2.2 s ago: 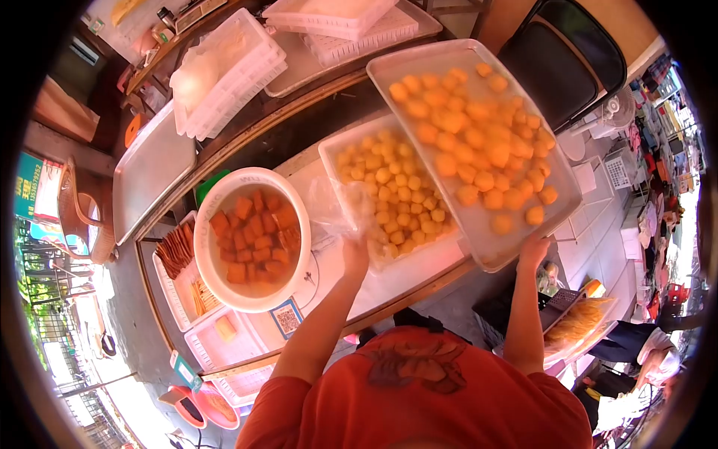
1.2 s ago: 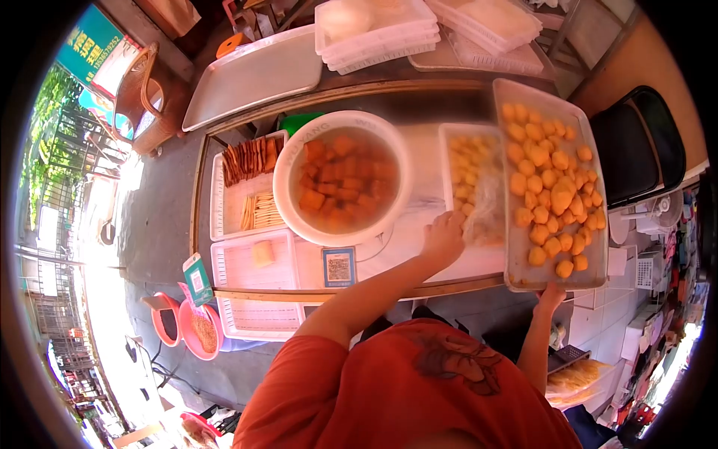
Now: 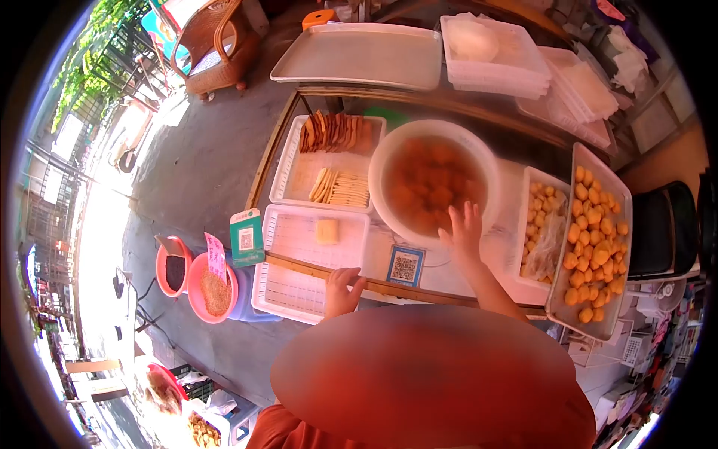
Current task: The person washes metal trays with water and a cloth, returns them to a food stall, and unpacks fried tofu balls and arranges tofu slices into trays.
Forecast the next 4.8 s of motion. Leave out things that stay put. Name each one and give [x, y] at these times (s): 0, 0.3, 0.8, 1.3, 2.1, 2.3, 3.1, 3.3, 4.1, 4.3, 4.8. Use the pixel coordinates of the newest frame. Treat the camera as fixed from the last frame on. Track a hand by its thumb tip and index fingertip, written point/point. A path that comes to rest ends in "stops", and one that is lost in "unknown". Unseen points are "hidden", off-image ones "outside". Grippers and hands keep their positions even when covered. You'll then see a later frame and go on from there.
bunch of brown tofu slices: [311, 132] [311, 132] [311, 132] [308, 131] [308, 130] [292, 142] [299, 154] stops
bunch of brown tofu slices: hidden hidden hidden hidden hidden hidden [331, 126] [337, 123] [288, 183] [298, 175] [298, 175]
left hand: [363, 280]/[359, 272] [333, 279]/[324, 264] [312, 257]/[310, 245] [307, 248]/[309, 239] [307, 246]/[307, 237] [307, 246]/[307, 237] stops
right hand: [444, 231]/[453, 208] [420, 213]/[430, 191] [332, 146]/[342, 133] [298, 125]/[315, 114] [310, 130]/[312, 117] [295, 147]/[289, 135] [306, 139]/[317, 120] [336, 130]/[351, 116] [291, 185]/[279, 178] [293, 161]/[291, 149] [353, 136]/[361, 128]

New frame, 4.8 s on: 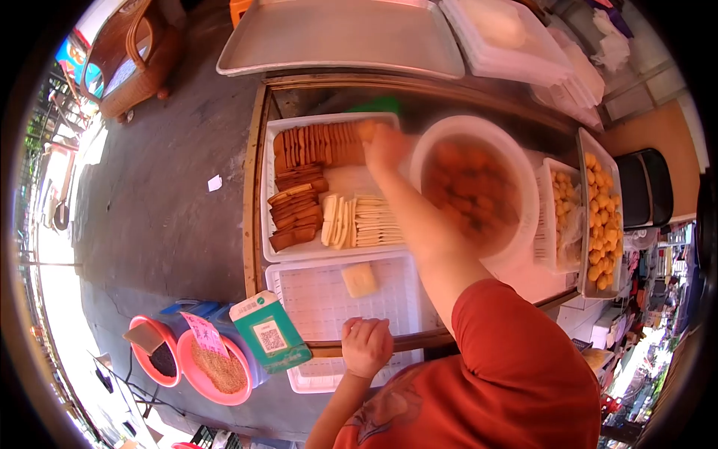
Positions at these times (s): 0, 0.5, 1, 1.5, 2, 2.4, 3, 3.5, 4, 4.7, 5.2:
pale tofu block: [359, 280] [359, 280] [359, 280] [359, 280] [359, 280] [359, 280] [350, 279] [372, 283] [489, 363] [432, 384] [377, 413]
small stack of brown tofu slices: [369, 131] [337, 149] [352, 181] [352, 181] [352, 181] [352, 181] [352, 181] [352, 181] [352, 181] hidden hidden
left hand: [383, 329]/[387, 322] [385, 329]/[388, 321] [384, 327]/[387, 321] [384, 325]/[388, 320] [384, 325]/[387, 319] [382, 323]/[385, 318] [382, 326]/[385, 321] [386, 337]/[390, 334] [406, 404]/[409, 402] [374, 437]/[367, 433] [354, 441]/[353, 434]
right hand: [366, 144]/[377, 133] [350, 151]/[346, 139] [435, 144]/[438, 133] [457, 174]/[464, 157] [451, 172]/[456, 156] [434, 239]/[434, 229] [348, 280]/[350, 277] [382, 287]/[375, 275] [492, 356]/[463, 368] [437, 381]/[431, 371] [378, 410]/[377, 401]

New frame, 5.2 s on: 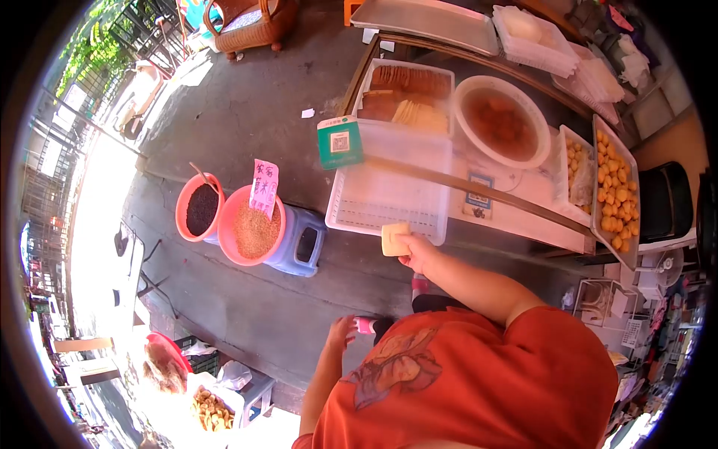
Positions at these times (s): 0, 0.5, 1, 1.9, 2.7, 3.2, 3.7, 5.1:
pale tofu block: [395, 239] [423, 233] [307, 289] [170, 339] [111, 251] [102, 235] hidden hidden
white perforated plastic tray: [392, 183] [389, 204] [321, 310] [197, 355] [125, 269] [114, 237] [116, 219] hidden
left hand: [352, 315]/[353, 316] [384, 244]/[379, 240] [323, 363]/[322, 356] [209, 389]/[211, 385] [121, 295]/[126, 289] [115, 254]/[119, 251] [129, 212]/[133, 214] [197, 57]/[197, 57]
right hand: [397, 235]/[398, 233] [426, 231]/[427, 228] [307, 286]/[311, 283] [217, 329]/[217, 322] [140, 269]/[144, 265] [127, 221]/[130, 217] [136, 179]/[141, 176] [205, 69]/[208, 73]

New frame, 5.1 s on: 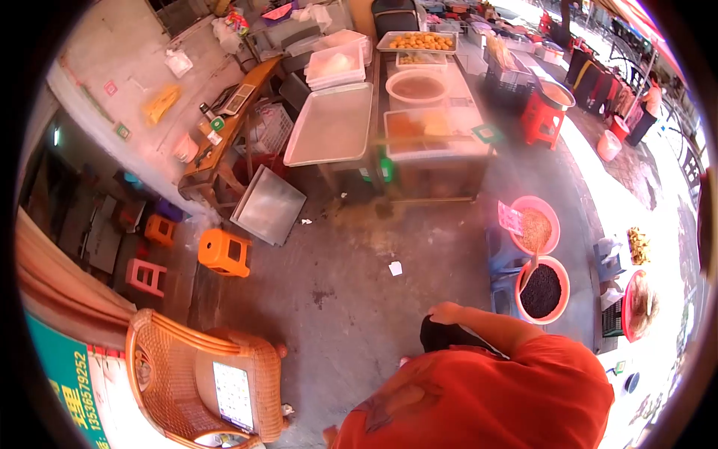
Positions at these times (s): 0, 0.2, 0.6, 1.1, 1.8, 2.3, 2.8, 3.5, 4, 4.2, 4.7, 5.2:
white tray of sliced tofu: [418, 130] [418, 130] [418, 130] [418, 130] [417, 136] [414, 130] [417, 109] [416, 83] [417, 87] [417, 87] [425, 101] [424, 107]
white basin of soaking tofu chunks: [416, 86] [416, 86] [416, 86] [416, 86] [416, 86] [416, 86] [416, 86] [416, 86] [416, 86] [417, 104] hidden hidden
left hand: [341, 422]/[340, 423] [295, 359]/[295, 361] [335, 262]/[334, 260] [379, 110]/[381, 110] [392, 130]/[388, 135] [388, 131]/[385, 138] [390, 109]/[388, 113] [390, 79]/[389, 80] [392, 77]/[392, 88] [394, 77]/[395, 88] [397, 94]/[397, 106] [399, 101]/[385, 105]
right hand: [430, 318]/[432, 317] [438, 302]/[439, 302] [444, 208]/[447, 213] [437, 124]/[438, 126] [444, 121]/[445, 127] [448, 115]/[447, 122] [452, 94]/[450, 100] [438, 68]/[440, 71] [441, 76]/[443, 85] [441, 78]/[443, 86] [449, 89]/[458, 99] [457, 107]/[468, 103]

